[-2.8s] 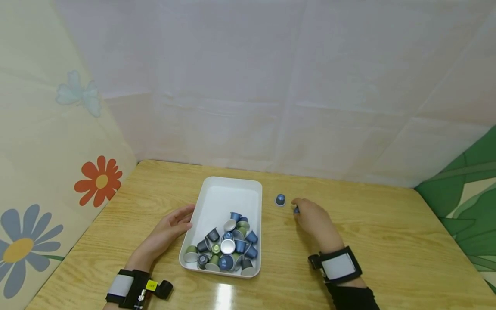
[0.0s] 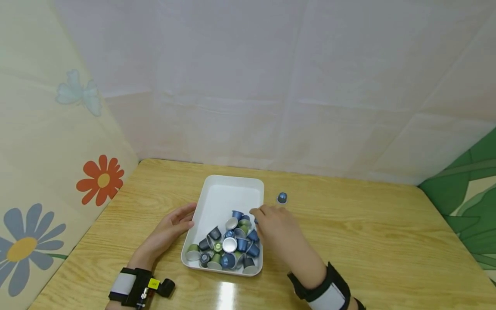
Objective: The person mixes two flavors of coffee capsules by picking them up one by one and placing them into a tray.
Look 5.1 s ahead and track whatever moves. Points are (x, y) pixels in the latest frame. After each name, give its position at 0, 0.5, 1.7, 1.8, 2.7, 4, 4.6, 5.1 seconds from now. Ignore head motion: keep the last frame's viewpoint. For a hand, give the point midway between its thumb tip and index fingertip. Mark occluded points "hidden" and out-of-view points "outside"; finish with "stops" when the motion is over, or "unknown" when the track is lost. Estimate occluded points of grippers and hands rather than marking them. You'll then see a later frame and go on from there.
blue coffee capsule: (257, 220) hidden hidden hidden (236, 247) stops
right hand: (265, 220) (251, 231) (238, 245) (237, 245) (261, 214) (288, 199) (292, 198) (287, 200)

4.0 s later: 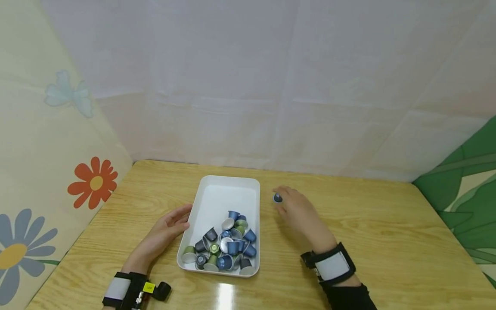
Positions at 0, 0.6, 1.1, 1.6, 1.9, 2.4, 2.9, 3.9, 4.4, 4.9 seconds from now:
blue coffee capsule: (277, 198) (278, 197) (276, 199) (278, 205) (279, 206) (280, 207) (276, 205) (248, 219) (238, 230) (236, 232)
right hand: (285, 199) (288, 198) (283, 200) (287, 207) (288, 207) (288, 207) (282, 207) (255, 221) (246, 231) (244, 232)

